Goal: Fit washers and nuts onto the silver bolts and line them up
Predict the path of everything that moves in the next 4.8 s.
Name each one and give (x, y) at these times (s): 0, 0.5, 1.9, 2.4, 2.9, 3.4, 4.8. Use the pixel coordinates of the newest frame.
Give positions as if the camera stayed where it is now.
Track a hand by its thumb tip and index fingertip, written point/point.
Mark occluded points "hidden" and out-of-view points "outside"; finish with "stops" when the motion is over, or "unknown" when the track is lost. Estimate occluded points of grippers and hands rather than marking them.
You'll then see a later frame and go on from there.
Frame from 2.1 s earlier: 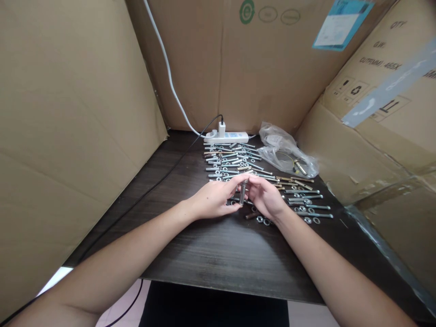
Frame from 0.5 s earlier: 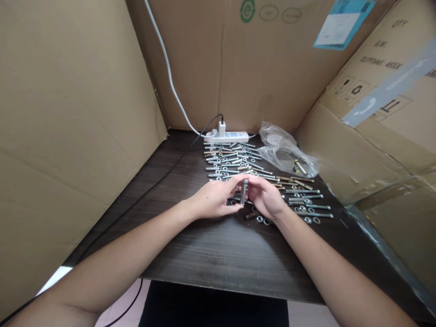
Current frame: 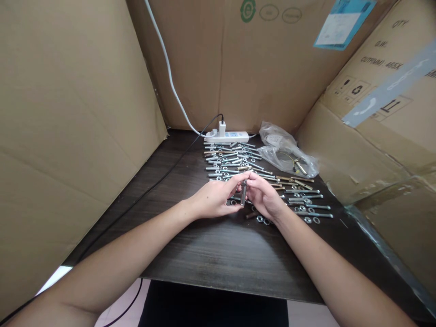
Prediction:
short thick silver bolt: (243, 194) (243, 194) (243, 194) (244, 194) (244, 195) (244, 195) (238, 181)
silver hex nut: (245, 184) (244, 183) (243, 183) (245, 183) (245, 183) (245, 184) (237, 174)
left hand: (239, 206)/(250, 175) (239, 206)/(250, 175) (239, 205)/(249, 173) (240, 207)/(249, 175) (240, 207)/(248, 176) (241, 208)/(250, 176) (235, 194)/(236, 165)
right hand: (247, 181)/(244, 181) (246, 183)/(242, 181) (245, 182)/(242, 180) (246, 181)/(240, 181) (248, 179)/(240, 181) (248, 180)/(240, 182) (236, 187)/(238, 194)

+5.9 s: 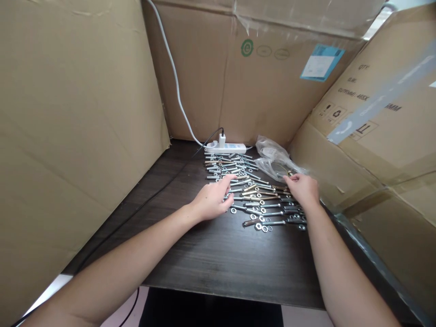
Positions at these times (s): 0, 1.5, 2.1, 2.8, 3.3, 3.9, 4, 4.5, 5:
long silver bolt: (240, 208) (229, 204) (229, 195) (231, 198) (234, 195) (244, 195) (245, 195) (244, 197) (248, 194)
left hand: (230, 196)/(236, 181) (218, 200)/(220, 201) (224, 198)/(222, 199) (227, 202)/(227, 200) (226, 198)/(232, 196) (218, 211)/(219, 211) (217, 215)/(218, 215) (213, 215)/(219, 216) (231, 215)/(230, 211)
right hand: (285, 178)/(288, 182) (236, 207)/(236, 208) (237, 200)/(235, 199) (230, 204)/(227, 195) (234, 200)/(225, 194) (239, 196)/(236, 196) (239, 197)/(235, 196) (238, 198)/(234, 199) (241, 194)/(237, 195)

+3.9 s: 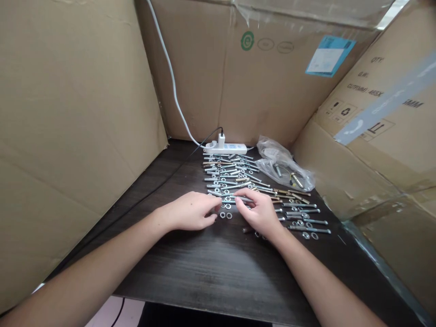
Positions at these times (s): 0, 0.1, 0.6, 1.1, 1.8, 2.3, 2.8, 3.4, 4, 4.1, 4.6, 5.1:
thin silver washer: (229, 216) (229, 216) (229, 216) (229, 216) (228, 220) hidden hidden (227, 194) (229, 198) (230, 198) hidden hidden
left hand: (215, 216)/(216, 216) (214, 221)/(215, 221) (210, 220)/(216, 221) (229, 221)/(228, 216) (225, 221)/(225, 217) (231, 225)/(233, 217) (233, 226)/(234, 219) (225, 195)/(222, 198) (225, 200)/(225, 203) (226, 202)/(224, 204) (227, 211)/(222, 209) (212, 219)/(215, 220)
right hand: (238, 201)/(234, 200) (238, 202)/(233, 201) (236, 203)/(232, 204) (240, 199)/(235, 199) (238, 199)/(235, 200) (237, 199)/(234, 201) (238, 199)/(235, 200) (235, 204)/(232, 204) (234, 202)/(232, 201) (235, 203)/(231, 202) (231, 208)/(228, 208) (233, 206)/(231, 207)

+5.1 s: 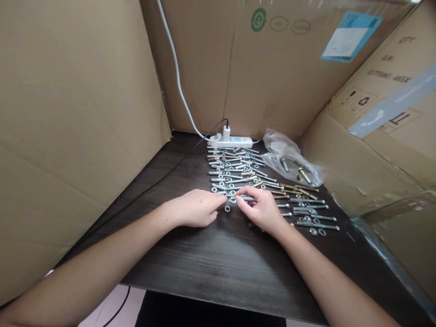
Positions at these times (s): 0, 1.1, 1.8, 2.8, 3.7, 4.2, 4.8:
silver hex nut: (228, 209) (228, 209) (229, 208) (237, 196) stops
left hand: (216, 212)/(219, 213) (231, 199)/(230, 202) (231, 209)/(229, 202) (236, 201)/(234, 195) (233, 196)/(226, 203) (233, 205)/(235, 195) (232, 206)/(236, 196)

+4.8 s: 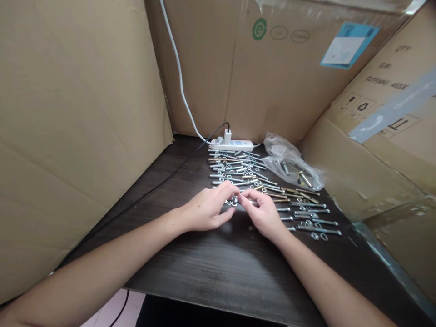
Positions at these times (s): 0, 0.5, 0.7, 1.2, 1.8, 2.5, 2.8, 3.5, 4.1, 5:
left hand: (234, 210)/(238, 200) (235, 203)/(228, 209) (233, 208)/(240, 193) (236, 201)/(228, 209) (236, 200)/(232, 200) (234, 207)/(240, 198) (237, 204)/(236, 202) (236, 203)/(233, 204) (233, 207)/(237, 200) (236, 206)/(237, 201)

